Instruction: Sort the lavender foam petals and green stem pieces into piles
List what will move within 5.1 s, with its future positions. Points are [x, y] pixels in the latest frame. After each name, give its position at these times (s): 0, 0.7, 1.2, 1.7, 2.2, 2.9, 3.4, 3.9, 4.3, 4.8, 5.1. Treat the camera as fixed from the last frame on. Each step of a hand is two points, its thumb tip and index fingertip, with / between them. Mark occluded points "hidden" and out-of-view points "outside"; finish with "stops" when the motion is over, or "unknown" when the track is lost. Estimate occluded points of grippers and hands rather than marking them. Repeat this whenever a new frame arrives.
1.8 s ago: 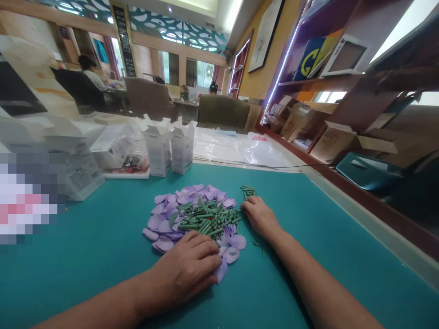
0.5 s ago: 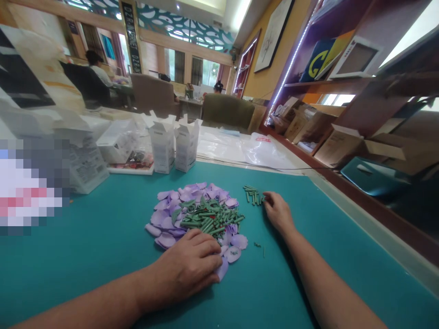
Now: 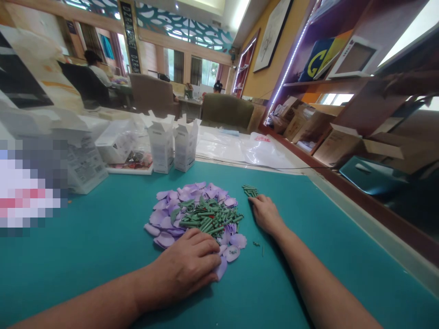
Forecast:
green stem piece: hidden [239, 218] [261, 200] hidden hidden hidden hidden hidden hidden hidden hidden
green stem piece: hidden hidden hidden hidden hidden [223, 213] [259, 195] hidden hidden hidden hidden
green stem piece: hidden hidden hidden hidden hidden hidden hidden hidden [218, 213] [222, 214] [250, 192]
left hand: [219, 273]/[221, 268] [219, 274]/[219, 268] [219, 275]/[218, 269] [220, 276]/[218, 269] [219, 276]/[217, 269] [218, 281]/[214, 274] stops
right hand: [254, 205]/[247, 201] [248, 220]/[243, 219] [264, 200]/[264, 202] [237, 211]/[228, 207] [235, 212]/[228, 214] [226, 217]/[221, 218] [259, 193]/[257, 194] [230, 209]/[224, 210] [225, 213]/[216, 213] [229, 216]/[223, 218] [252, 195]/[252, 194]

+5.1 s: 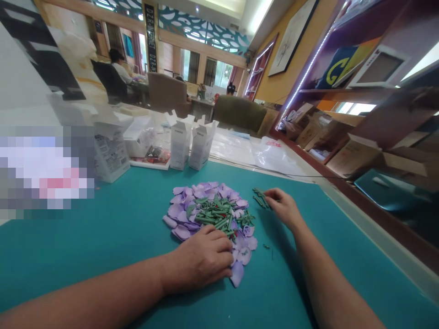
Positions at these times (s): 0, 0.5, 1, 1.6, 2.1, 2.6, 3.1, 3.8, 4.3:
green stem piece: hidden hidden [228, 218] [270, 198] hidden hidden hidden hidden hidden
green stem piece: hidden hidden hidden hidden hidden [223, 215] [270, 197] hidden hidden
left hand: [232, 274]/[229, 266] [232, 274]/[228, 266] [233, 276]/[227, 267] [232, 274]/[227, 266] [232, 275]/[227, 267] [233, 276]/[227, 267] [233, 276]/[227, 267] [233, 277]/[227, 268] [233, 270]/[217, 271]
right hand: [265, 198]/[264, 197] [258, 199]/[256, 199] [234, 218]/[227, 222] [272, 199]/[270, 199] [238, 206]/[231, 204] [225, 216]/[223, 217] [272, 198]/[272, 198] [242, 207]/[238, 209] [228, 225]/[222, 227]

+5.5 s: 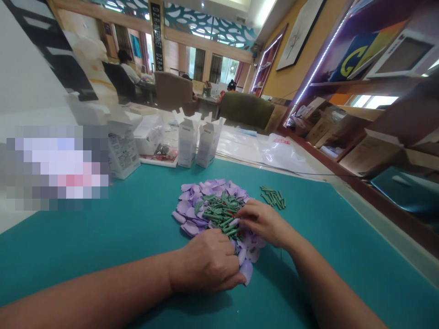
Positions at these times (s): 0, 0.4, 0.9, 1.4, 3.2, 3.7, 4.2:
green stem piece: hidden [232, 231] [279, 199] hidden hidden hidden hidden
green stem piece: hidden hidden hidden hidden [212, 223] [247, 209] [277, 197]
right hand: [242, 219]/[237, 221] [244, 231]/[237, 232] [281, 199]/[280, 199] [233, 224]/[229, 226] [213, 226]/[208, 228] unknown

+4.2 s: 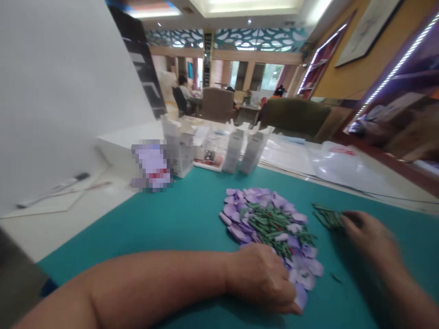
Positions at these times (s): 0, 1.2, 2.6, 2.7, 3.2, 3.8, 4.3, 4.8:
green stem piece: hidden hidden [276, 230] [278, 231] [326, 206] [348, 216] hidden hidden
left hand: [304, 317]/[276, 294] [282, 247]/[269, 248] [268, 232]/[264, 231] [273, 234]/[269, 232] [272, 229]/[280, 225] [270, 231]/[272, 235] [264, 221]/[268, 222] [265, 222]/[269, 224]
right hand: [343, 215]/[342, 220] [316, 217]/[314, 218] [282, 240]/[278, 232] [281, 240]/[276, 234] [331, 209]/[329, 213] [350, 215]/[345, 216] [285, 224]/[281, 225] [295, 223]/[292, 222]

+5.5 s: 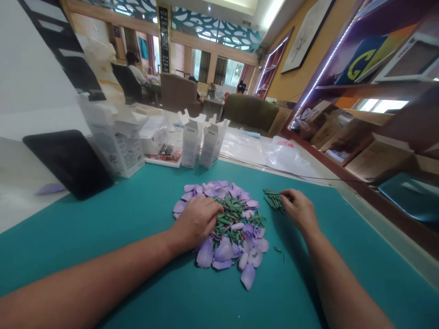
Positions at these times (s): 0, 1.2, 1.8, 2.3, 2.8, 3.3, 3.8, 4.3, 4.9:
green stem piece: hidden [226, 221] [289, 202] hidden hidden hidden hidden hidden hidden
green stem piece: hidden hidden hidden hidden [232, 217] [252, 200] [284, 201] hidden hidden
left hand: [215, 215]/[221, 216] [210, 204]/[215, 206] [217, 218]/[220, 218] [215, 214]/[212, 217] [212, 211]/[213, 214] [204, 206]/[210, 211] [209, 212]/[208, 214] [210, 215]/[206, 218] [209, 210]/[210, 211]
right hand: [281, 196]/[279, 197] [228, 222]/[226, 224] [292, 201]/[290, 203] [249, 205]/[244, 207] [233, 220]/[232, 221] [253, 202]/[253, 205] [285, 199]/[285, 198] [233, 217]/[230, 222] [233, 221]/[234, 224]

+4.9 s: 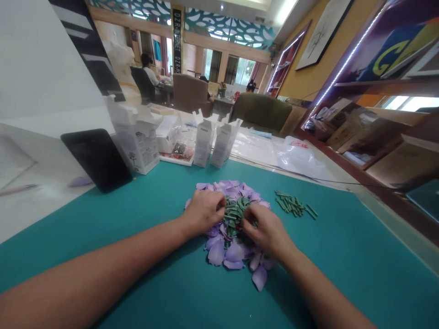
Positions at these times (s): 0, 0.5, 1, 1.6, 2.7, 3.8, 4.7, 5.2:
green stem piece: [243, 219] [238, 216] [312, 202] [308, 207] hidden hidden hidden hidden
green stem piece: hidden hidden hidden hidden hidden hidden [272, 195] [306, 206]
left hand: [221, 208]/[222, 209] [232, 213]/[235, 215] [223, 206]/[226, 208] [220, 212]/[218, 212] [227, 213]/[228, 215] [225, 215]/[222, 217] [230, 214]/[234, 212] [236, 242]/[239, 218]
right hand: [245, 220]/[246, 223] [242, 220]/[241, 219] [313, 204]/[317, 207] [308, 208]/[310, 205] [256, 208]/[248, 204] [308, 206]/[306, 206] [275, 198]/[272, 199] [308, 204]/[305, 202]

